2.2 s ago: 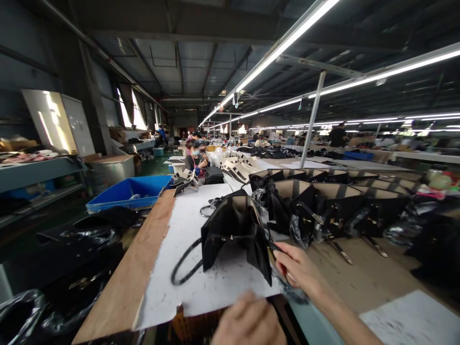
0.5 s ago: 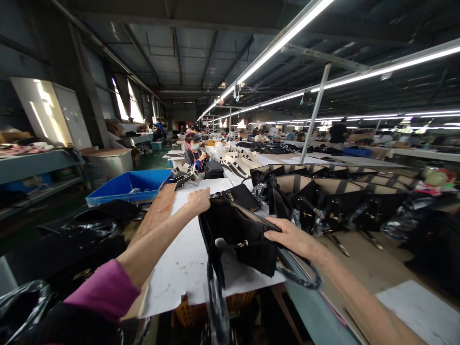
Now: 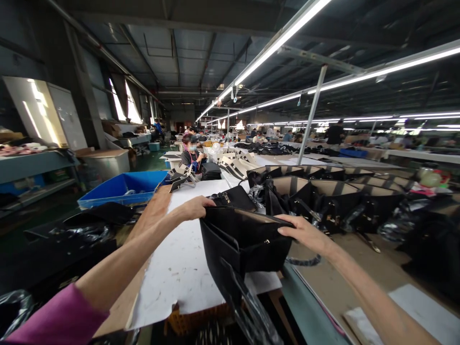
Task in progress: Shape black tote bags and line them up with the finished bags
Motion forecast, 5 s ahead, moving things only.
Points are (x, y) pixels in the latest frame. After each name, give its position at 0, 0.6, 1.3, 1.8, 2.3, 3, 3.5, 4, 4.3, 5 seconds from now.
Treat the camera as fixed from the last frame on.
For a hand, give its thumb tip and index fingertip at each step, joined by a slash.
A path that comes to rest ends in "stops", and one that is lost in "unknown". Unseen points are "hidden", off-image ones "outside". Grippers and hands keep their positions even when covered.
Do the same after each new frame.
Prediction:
black tote bag with plastic-wrapped handles: (243, 245) (234, 249) (233, 249) (232, 247) stops
left hand: (200, 218)/(215, 216) (218, 216)/(230, 211) (231, 225)/(231, 228) (223, 214)/(223, 216) (211, 217)/(223, 200) (215, 215)/(223, 214) (215, 216)/(223, 216) (216, 218)/(223, 217) (220, 221)/(225, 213) (228, 218)/(229, 217)
right hand: (280, 231)/(269, 222) (262, 231)/(254, 221) (261, 233)/(252, 222) (260, 230)/(253, 224) (267, 229)/(260, 225) (268, 226)/(262, 224) (263, 224)/(260, 220) (263, 220)/(260, 222) stops

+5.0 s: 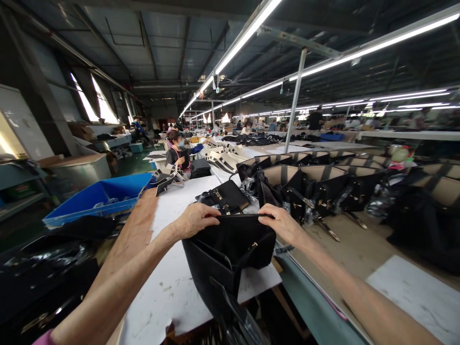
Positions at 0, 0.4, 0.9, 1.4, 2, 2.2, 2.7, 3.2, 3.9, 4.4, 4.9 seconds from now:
black tote bag with plastic-wrapped handles: (227, 251) (228, 252) (223, 257) (226, 253) (234, 271) (233, 272) (225, 266) (216, 255) (227, 248) stops
left hand: (220, 221)/(221, 219) (219, 219)/(220, 222) (219, 217)/(221, 221) (218, 217)/(219, 222) (218, 223)/(221, 225) (222, 222)/(224, 220) (193, 227)/(192, 223) (195, 215)/(202, 212) (209, 221)/(209, 209) (208, 212)/(223, 201) (218, 206)/(224, 206)
right hand: (261, 219)/(259, 221) (252, 216)/(252, 219) (223, 216)/(224, 222) (258, 216)/(263, 224) (274, 237)/(282, 251) (265, 235)/(269, 242) (234, 223)/(238, 228) (233, 231)/(232, 232) (255, 229)/(256, 232) (248, 229)/(247, 232) (247, 228)/(247, 230)

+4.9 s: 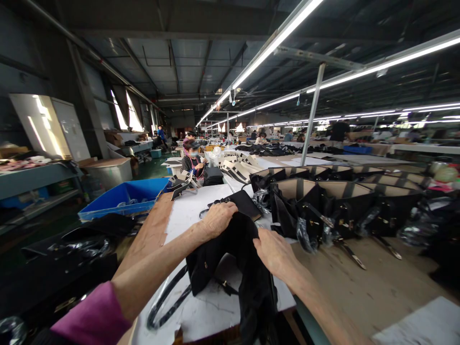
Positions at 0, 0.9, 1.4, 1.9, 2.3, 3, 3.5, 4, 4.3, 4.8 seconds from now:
black tote bag with plastic-wrapped handles: (236, 255) (241, 260) (236, 255) (234, 251) (232, 249) (232, 250) (235, 253) (232, 257) (235, 257) (228, 262)
left hand: (230, 215)/(236, 215) (228, 229)/(231, 232) (228, 219)/(232, 221) (224, 213)/(229, 214) (225, 215)/(234, 211) (230, 215)/(236, 213) (233, 218)/(240, 215) (221, 219)/(220, 210) (199, 257)/(202, 247) (197, 244)/(204, 243)
right hand: (258, 239)/(258, 242) (254, 229)/(257, 231) (246, 223)/(246, 221) (248, 219)/(248, 222) (251, 221)/(251, 224) (246, 217)/(247, 222) (240, 216)/(241, 221) (234, 218)/(235, 217) (232, 218)/(236, 220) (246, 230)/(252, 238)

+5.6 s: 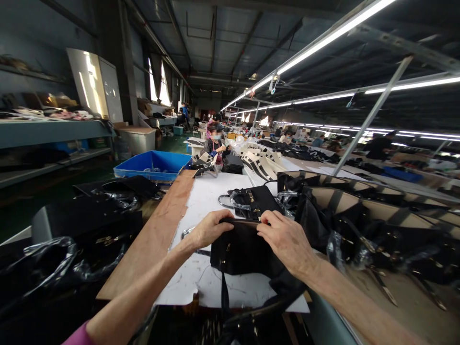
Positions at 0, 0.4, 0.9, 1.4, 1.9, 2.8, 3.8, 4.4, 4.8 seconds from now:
black tote bag with plastic-wrapped handles: (248, 253) (245, 254) (250, 255) (251, 256) (251, 255) (263, 259) (253, 259) (266, 268) (265, 262)
left hand: (230, 227)/(235, 225) (229, 225)/(233, 225) (238, 228)/(240, 225) (240, 226)/(241, 228) (243, 226)/(245, 229) (258, 229)/(255, 232) (252, 229)/(250, 233) (261, 243)/(257, 247) (259, 235)/(255, 241)
right hand: (262, 231)/(263, 235) (252, 248)/(259, 254) (261, 228)/(265, 236) (263, 228)/(267, 235) (264, 227)/(267, 231) (307, 233)/(306, 241) (292, 240)/(282, 208) (288, 243)/(278, 223) (284, 232)/(278, 232)

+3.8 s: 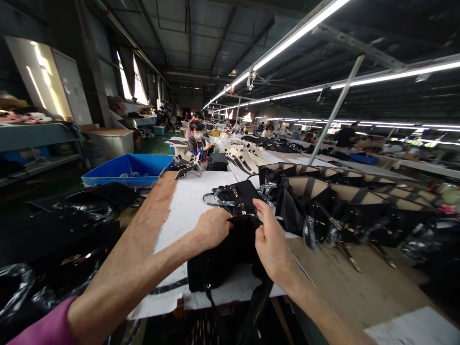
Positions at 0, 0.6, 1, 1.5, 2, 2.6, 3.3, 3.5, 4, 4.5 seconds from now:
black tote bag with plastic-wrapped handles: (230, 255) (243, 261) (242, 256) (239, 255) (238, 255) (238, 256) (236, 255) (237, 255) (240, 259) (249, 262)
left hand: (229, 225)/(229, 229) (237, 237)/(233, 242) (236, 230)/(232, 237) (234, 228)/(232, 234) (229, 223)/(229, 227) (231, 224)/(233, 223) (235, 225)/(232, 228) (237, 225)/(232, 229) (251, 221)/(249, 223) (255, 226)/(261, 229)
right hand: (265, 230)/(255, 201) (263, 233)/(254, 215) (260, 224)/(255, 225) (258, 229)/(249, 223) (252, 238)/(253, 237) (258, 222)/(262, 231) (258, 218)/(265, 228) (259, 219)/(265, 228) (261, 220)/(266, 227) (282, 244)/(280, 243)

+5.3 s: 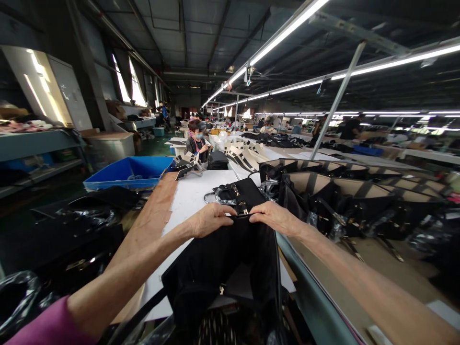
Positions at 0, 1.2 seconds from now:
right hand: (249, 219)/(251, 223) (241, 217)/(238, 222)

